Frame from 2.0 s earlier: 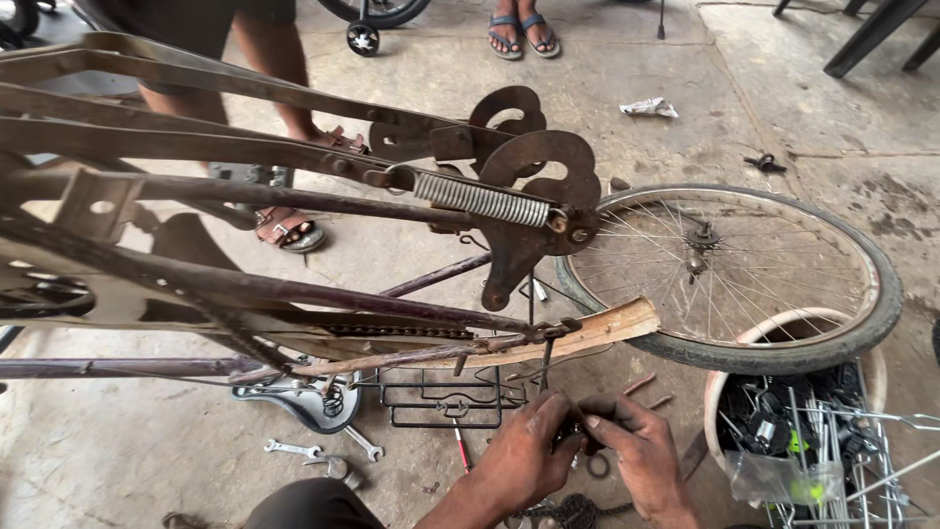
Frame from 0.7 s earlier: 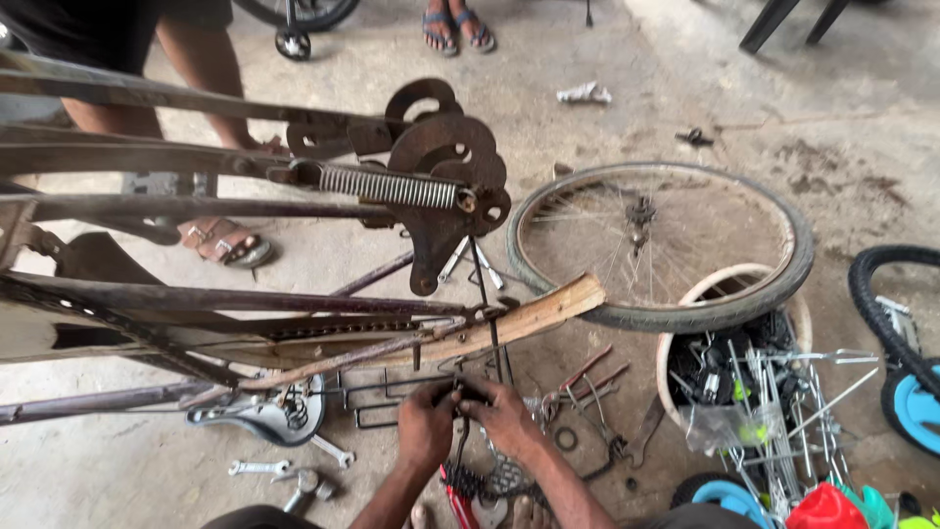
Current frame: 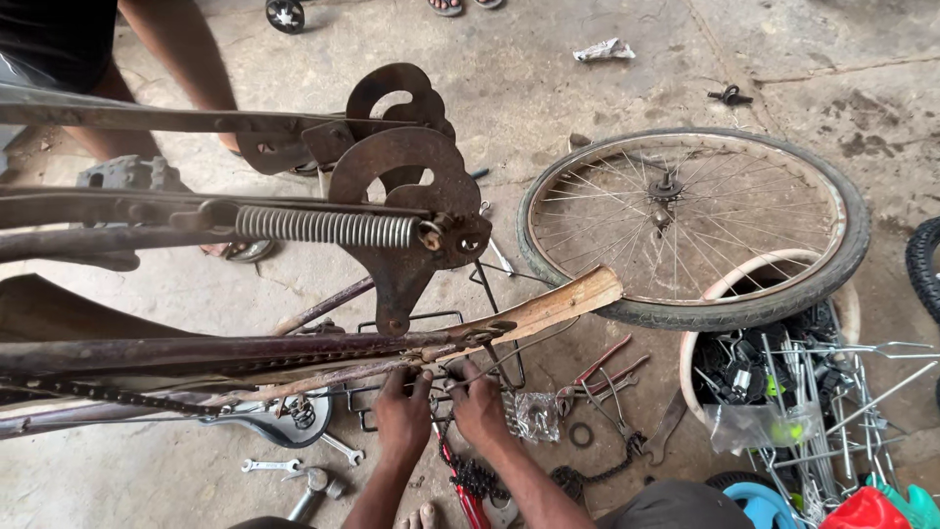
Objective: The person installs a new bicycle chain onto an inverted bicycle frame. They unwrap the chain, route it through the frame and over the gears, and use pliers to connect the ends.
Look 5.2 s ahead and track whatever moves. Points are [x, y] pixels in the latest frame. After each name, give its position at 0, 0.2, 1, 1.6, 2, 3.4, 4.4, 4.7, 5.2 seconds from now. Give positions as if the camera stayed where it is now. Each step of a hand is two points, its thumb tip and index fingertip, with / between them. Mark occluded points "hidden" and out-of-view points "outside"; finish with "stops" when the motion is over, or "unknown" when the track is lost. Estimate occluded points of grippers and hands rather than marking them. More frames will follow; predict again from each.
dark metal bicycle chain: [439, 379] [453, 379] [482, 397] [485, 396] [516, 420] [512, 379] stops
left hand: [425, 372]/[415, 369] [440, 373]/[437, 381] [470, 386]/[468, 390] [471, 387]/[470, 392] [462, 378]/[457, 379] [482, 355]/[481, 359] [481, 349]/[474, 348] [483, 353]/[479, 353] [489, 354]/[484, 359]
right hand: [444, 371]/[440, 356] [458, 377]/[456, 362] [481, 401]/[477, 381] [490, 399]/[482, 380] [520, 383]/[510, 369] [514, 361]/[510, 342] [504, 360]/[494, 342] [505, 364]/[492, 347] [503, 355]/[498, 344]

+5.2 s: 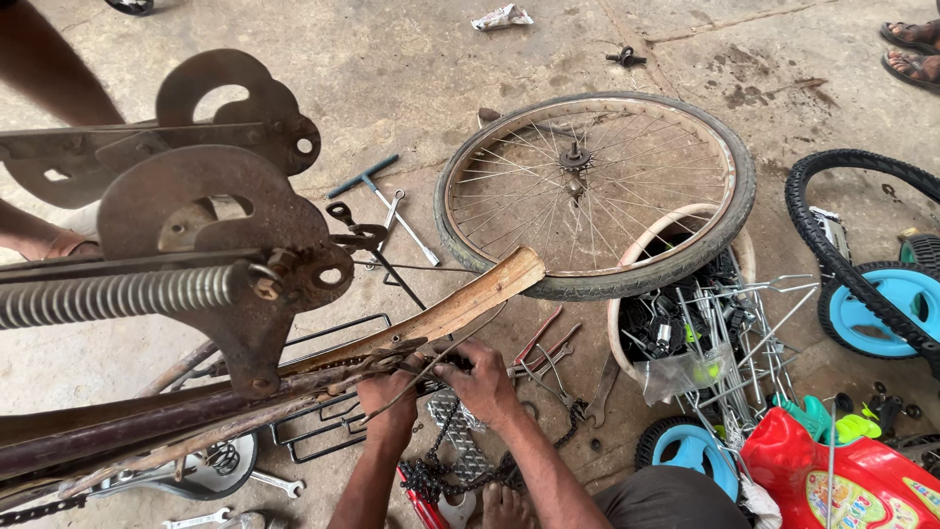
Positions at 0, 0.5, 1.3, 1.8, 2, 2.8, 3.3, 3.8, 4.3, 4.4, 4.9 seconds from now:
dark metal bicycle chain: [442, 373] [456, 380] [459, 381] [463, 362] [481, 354] [476, 359] [481, 362] [486, 361] [492, 363] [488, 364] [326, 426]
left hand: [419, 354]/[415, 360] [424, 353]/[420, 348] [417, 353]/[423, 361] [409, 359]/[424, 376] [412, 381]/[405, 404] [448, 380]/[461, 350] [454, 391]/[465, 340] [458, 374]/[477, 346] [465, 370]/[464, 353] [471, 362]/[468, 347] [179, 496]/[163, 464]
right hand: [431, 356]/[425, 345] [438, 347]/[434, 330] [436, 360]/[437, 338] [442, 364]/[441, 343] [464, 360]/[463, 340] [485, 362]/[477, 340] [482, 365]/[478, 342] [488, 367]/[476, 349] [483, 361]/[482, 344] [492, 349]/[490, 334] [408, 328]/[404, 313]

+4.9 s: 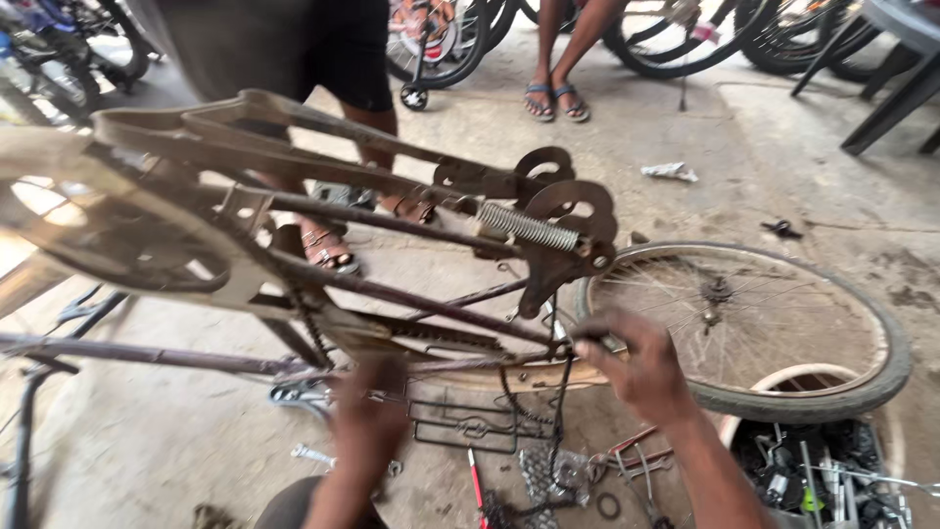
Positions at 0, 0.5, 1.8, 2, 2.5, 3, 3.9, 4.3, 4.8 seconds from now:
dark metal bicycle chain: [507, 385] [450, 340] [420, 250] [438, 263] [464, 274] [454, 278] [475, 302] [586, 385] [556, 446]
left hand: [405, 388]/[407, 362] [395, 326]/[385, 328] [543, 395]/[516, 366] [556, 371]/[554, 362] [540, 349]/[547, 344] [536, 350]/[549, 341] [540, 354]/[552, 358] [539, 357]/[555, 360] [535, 358]/[547, 365]
right hand: [585, 342]/[582, 333] [510, 295]/[497, 280] [509, 274]/[494, 271] [524, 284]/[514, 279] [621, 309]/[618, 298] [658, 332]/[647, 319] [720, 374]/[715, 362] [656, 409]/[657, 395] [554, 499]/[563, 489]

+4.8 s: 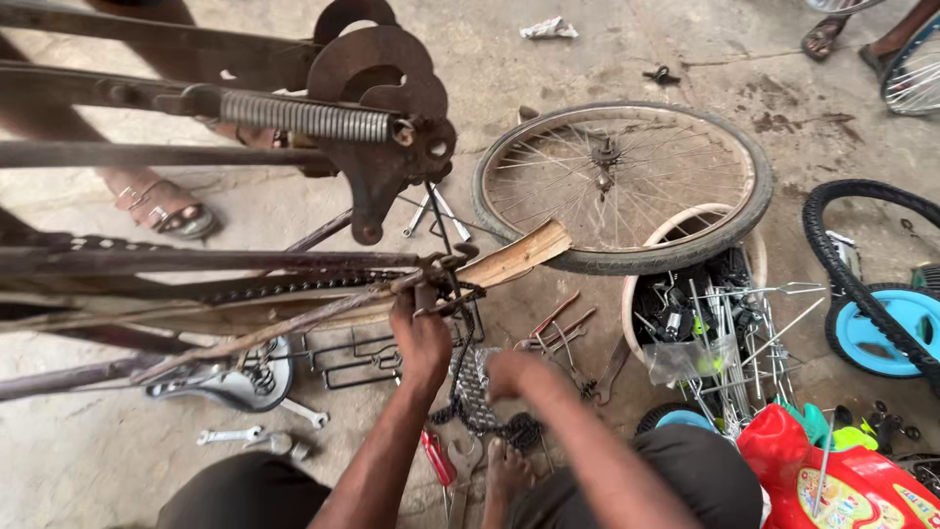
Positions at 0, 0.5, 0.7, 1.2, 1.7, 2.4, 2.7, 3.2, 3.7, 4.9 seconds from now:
dark metal bicycle chain: [464, 353] [465, 353] [462, 353] [509, 389] [485, 333] [329, 226] [348, 203] [315, 224] [322, 200] [294, 246]
left hand: [419, 273]/[436, 276] [422, 271]/[440, 274] [422, 272]/[440, 275] [423, 269]/[439, 265] [424, 268]/[439, 270] [444, 262]/[457, 256] [443, 254]/[459, 245] [448, 244]/[468, 247] [436, 242]/[462, 234] [457, 247]/[478, 218]
right hand: [474, 400]/[483, 387] [439, 414]/[441, 392] [434, 409]/[438, 389] [596, 373]/[599, 359] [543, 307]/[545, 273] [531, 223]/[525, 214] [567, 216]/[563, 204] [497, 222]/[498, 209] [532, 215]/[530, 198] [409, 179]/[425, 116]

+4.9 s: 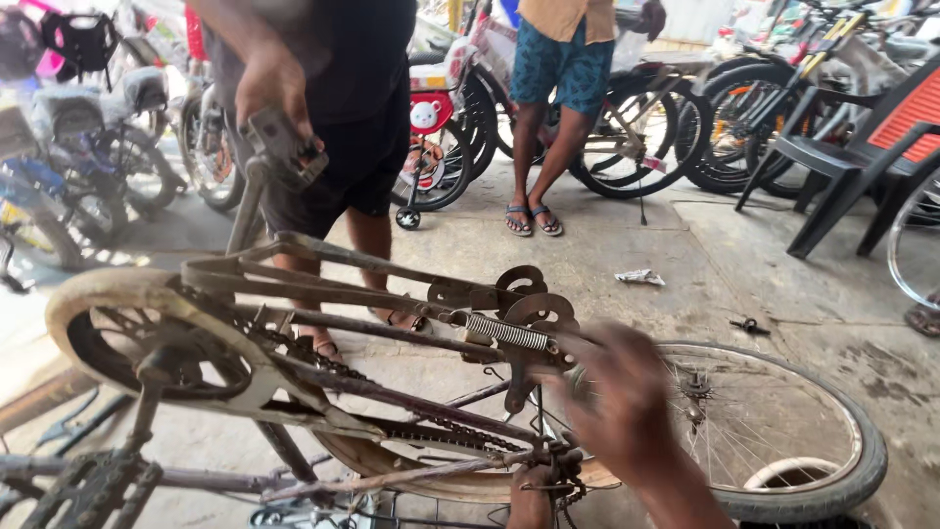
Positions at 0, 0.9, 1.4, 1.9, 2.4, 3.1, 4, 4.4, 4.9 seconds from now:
dark metal bicycle chain: [441, 416] [435, 422] [432, 437] [426, 435] [437, 441] [434, 437] [448, 443] [462, 445] [491, 405]
rusty bicycle kickstand with spring: [441, 313] [446, 308] [544, 232] [573, 238] [578, 249] [584, 263] stops
left hand: [564, 445]/[583, 425] [562, 436]/[580, 421] [543, 445]/[555, 433] [534, 454]/[557, 438] [520, 472]/[551, 451] [527, 444]/[544, 435] [531, 443]/[553, 437] [541, 452]/[550, 451] [539, 447]/[540, 435]
right hand: [547, 384]/[565, 348] [524, 344]/[531, 313] [565, 292]/[579, 279] [573, 308]/[590, 287] [582, 318]/[615, 288] [642, 426]/[654, 409] [559, 483]/[553, 453] [622, 461]/[616, 442] [694, 459]/[691, 452]

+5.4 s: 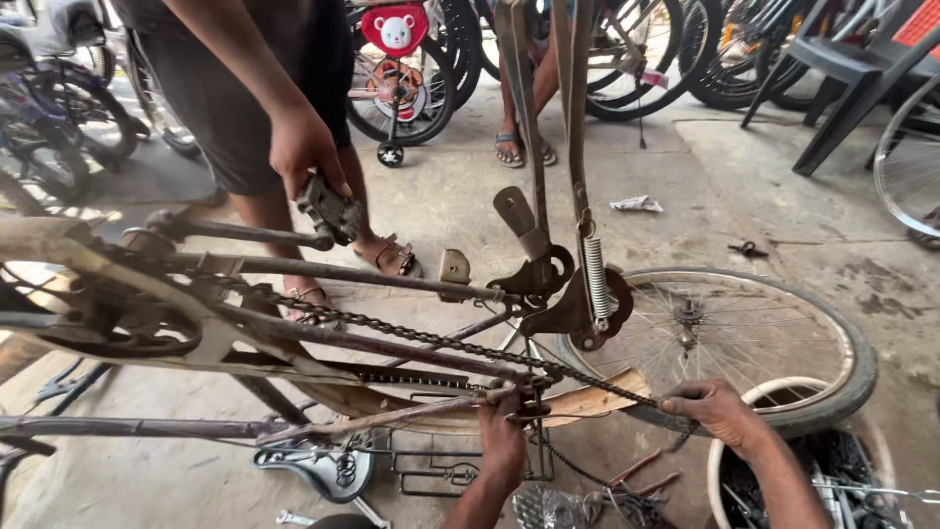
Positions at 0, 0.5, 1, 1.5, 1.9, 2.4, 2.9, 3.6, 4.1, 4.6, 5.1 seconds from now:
dark metal bicycle chain: [477, 350] [478, 356] [454, 384] [455, 356] [452, 350] [485, 353] [489, 356] [451, 386] [439, 384] [463, 359] [501, 369]
left hand: [512, 374]/[520, 372] [506, 371]/[516, 373] [512, 399]/[532, 386] [508, 373]/[514, 364] [510, 376]/[510, 368] [508, 372]/[514, 371] [508, 372]/[513, 379] [512, 373]/[512, 380] [515, 376]/[514, 381] [515, 370]/[521, 364] [510, 368]/[517, 370]
right hand: [647, 400]/[650, 399] [660, 393]/[667, 391] [587, 418]/[587, 405] [583, 409]/[572, 400] [614, 403]/[614, 394] [650, 403]/[649, 389] [673, 413]/[675, 395] [660, 441]/[654, 417] [549, 423]/[538, 403] [621, 406]/[617, 394] [686, 423]/[693, 407]

